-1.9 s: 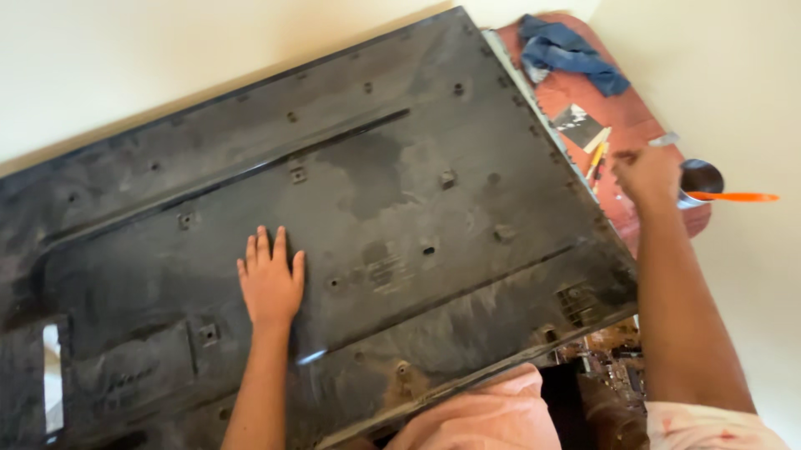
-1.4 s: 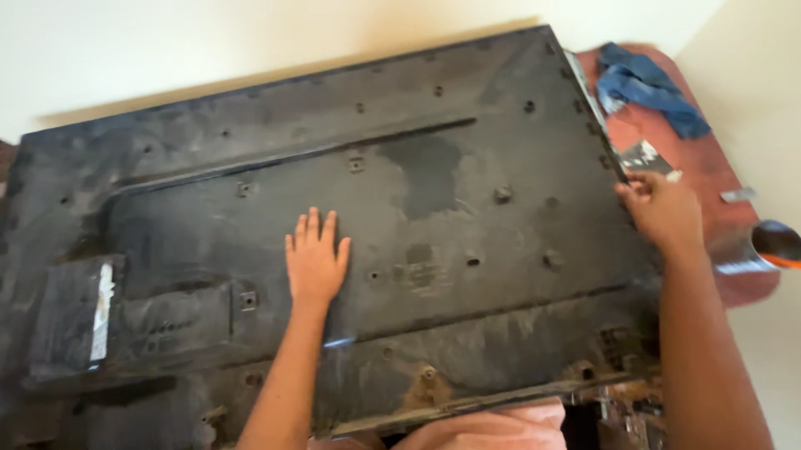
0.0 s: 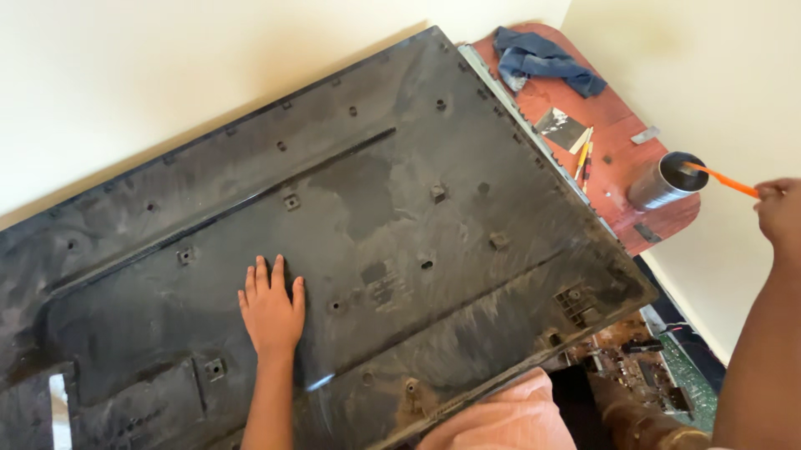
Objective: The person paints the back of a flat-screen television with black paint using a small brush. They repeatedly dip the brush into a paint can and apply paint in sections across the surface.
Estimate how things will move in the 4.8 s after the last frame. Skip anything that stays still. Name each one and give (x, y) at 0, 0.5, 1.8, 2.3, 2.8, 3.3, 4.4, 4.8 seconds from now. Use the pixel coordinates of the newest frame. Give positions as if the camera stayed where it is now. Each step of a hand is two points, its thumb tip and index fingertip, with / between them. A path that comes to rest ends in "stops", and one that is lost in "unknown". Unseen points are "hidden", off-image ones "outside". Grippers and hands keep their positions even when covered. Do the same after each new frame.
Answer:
orange toothbrush: (733, 184) (656, 219) (193, 303) (195, 289) (196, 312) (195, 269) (188, 259) (185, 277)
right hand: (761, 182)/(749, 184) (687, 225)/(680, 202) (361, 253)/(330, 233) (354, 255)/(329, 233) (370, 279)/(338, 254) (340, 236)/(318, 213) (333, 236)/(314, 210) (320, 250)/(293, 231)

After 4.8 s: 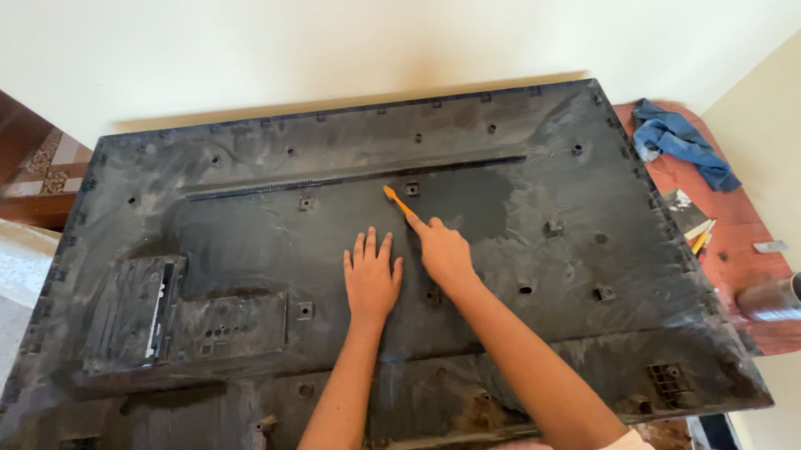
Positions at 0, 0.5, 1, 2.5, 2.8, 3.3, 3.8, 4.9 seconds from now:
orange toothbrush: (407, 211) (498, 228) (506, 236) (515, 237) (498, 249) (426, 257) (462, 263) (463, 274)
left hand: (399, 261)/(387, 235) (401, 260)/(388, 234) (399, 259)/(387, 234) (397, 261)/(384, 235) (397, 262)/(384, 235) (382, 260)/(368, 235) (376, 285)/(361, 258) (372, 283)/(359, 258)
right hand: (431, 238)/(412, 212) (519, 260)/(503, 237) (515, 272)/(511, 242) (531, 274)/(523, 247) (525, 280)/(516, 252) (467, 288)/(446, 263) (504, 288)/(478, 264) (509, 296)/(480, 277)

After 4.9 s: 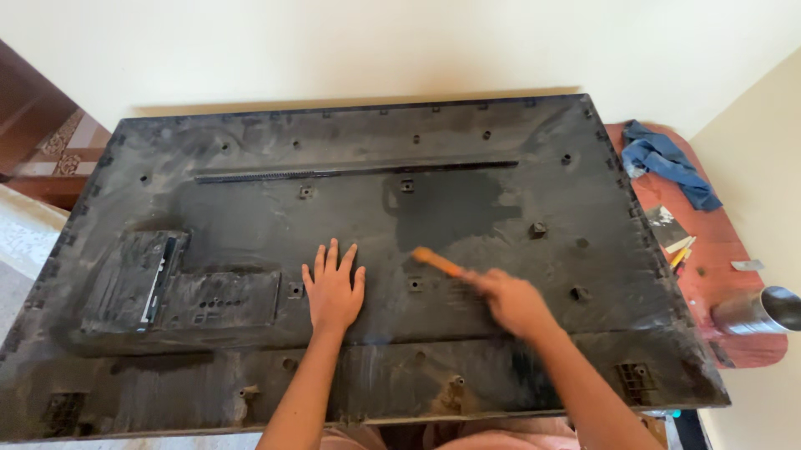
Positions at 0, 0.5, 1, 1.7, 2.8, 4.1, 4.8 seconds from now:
orange toothbrush: (448, 266) (423, 275) (458, 298) (422, 246) (420, 225) (412, 203) (419, 201)
right hand: (490, 289)/(464, 269) (472, 296)/(442, 273) (505, 323)/(468, 295) (457, 262)/(435, 247) (446, 251)/(429, 230) (428, 234)/(417, 207) (432, 229)/(425, 205)

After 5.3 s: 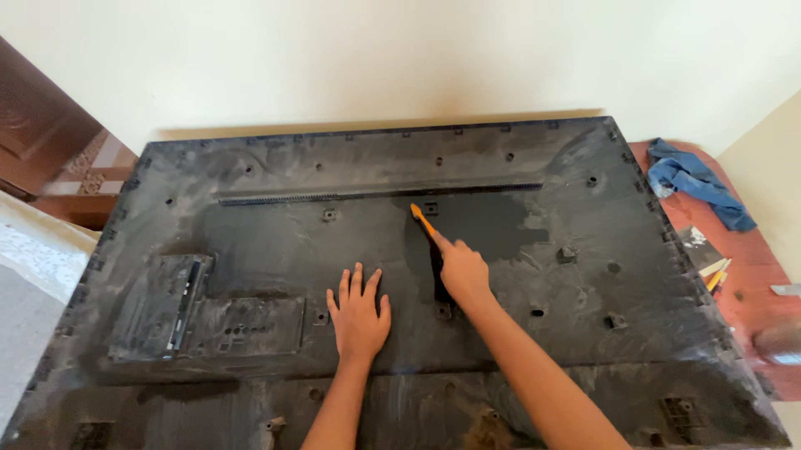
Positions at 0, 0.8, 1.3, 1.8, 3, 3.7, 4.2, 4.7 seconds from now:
orange toothbrush: (428, 228) (354, 215) (407, 202) (399, 200) (361, 225) (368, 247) stops
right hand: (448, 258)/(435, 231) (374, 228)/(359, 215) (437, 211)/(417, 203) (430, 208)/(411, 200) (388, 241)/(372, 227) (399, 261)/(380, 249) (391, 265)/(371, 244) (384, 260)/(369, 243)

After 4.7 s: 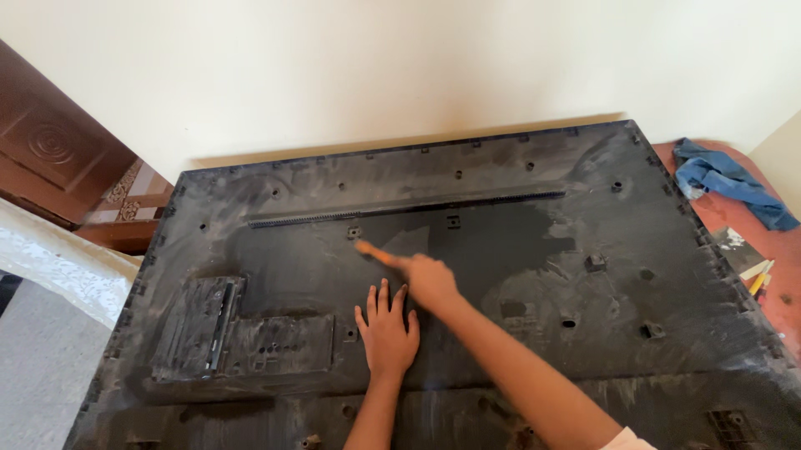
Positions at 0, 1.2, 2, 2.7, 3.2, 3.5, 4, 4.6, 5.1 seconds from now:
orange toothbrush: (387, 257) (421, 255) (398, 284) (419, 280) (399, 290) (454, 249) (446, 258) (453, 273) (454, 268)
left hand: (411, 313)/(401, 286) (410, 311)/(388, 276) (409, 311)/(381, 275) (408, 311)/(379, 274) (409, 311)/(380, 274) (409, 311)/(381, 274) (408, 311)/(380, 274) (395, 305)/(356, 275) (390, 302)/(356, 276)
right hand: (408, 274)/(392, 258) (442, 276)/(426, 257) (429, 305)/(407, 284) (445, 299)/(428, 282) (428, 309)/(408, 292) (477, 272)/(459, 250) (476, 285)/(456, 262) (491, 299)/(467, 276) (487, 296)/(464, 269)

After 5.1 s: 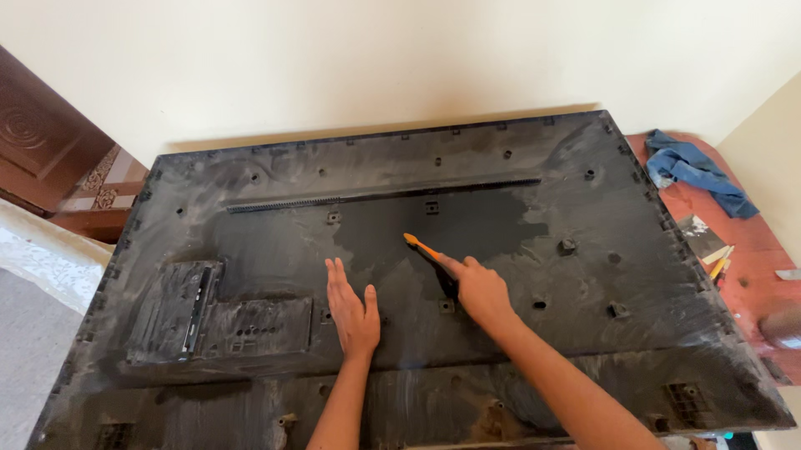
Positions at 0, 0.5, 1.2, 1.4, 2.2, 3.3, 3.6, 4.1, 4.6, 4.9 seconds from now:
orange toothbrush: (432, 252) (413, 261) (427, 262) (396, 305) (441, 264) (424, 297) (440, 289) (462, 279) (529, 269) outside
left hand: (369, 285)/(335, 260) (354, 283)/(323, 262) (354, 282)/(324, 262) (352, 282)/(324, 262) (353, 282)/(324, 261) (377, 295)/(351, 271) (376, 311)/(346, 285) (376, 310)/(340, 286) (382, 312)/(343, 284) (373, 309)/(336, 283)
right hand: (464, 279)/(442, 253) (446, 286)/(422, 262) (463, 285)/(436, 263) (436, 319)/(408, 304) (471, 287)/(452, 267) (464, 314)/(436, 299) (478, 309)/(452, 292) (503, 309)/(474, 282) (573, 308)/(562, 290) outside

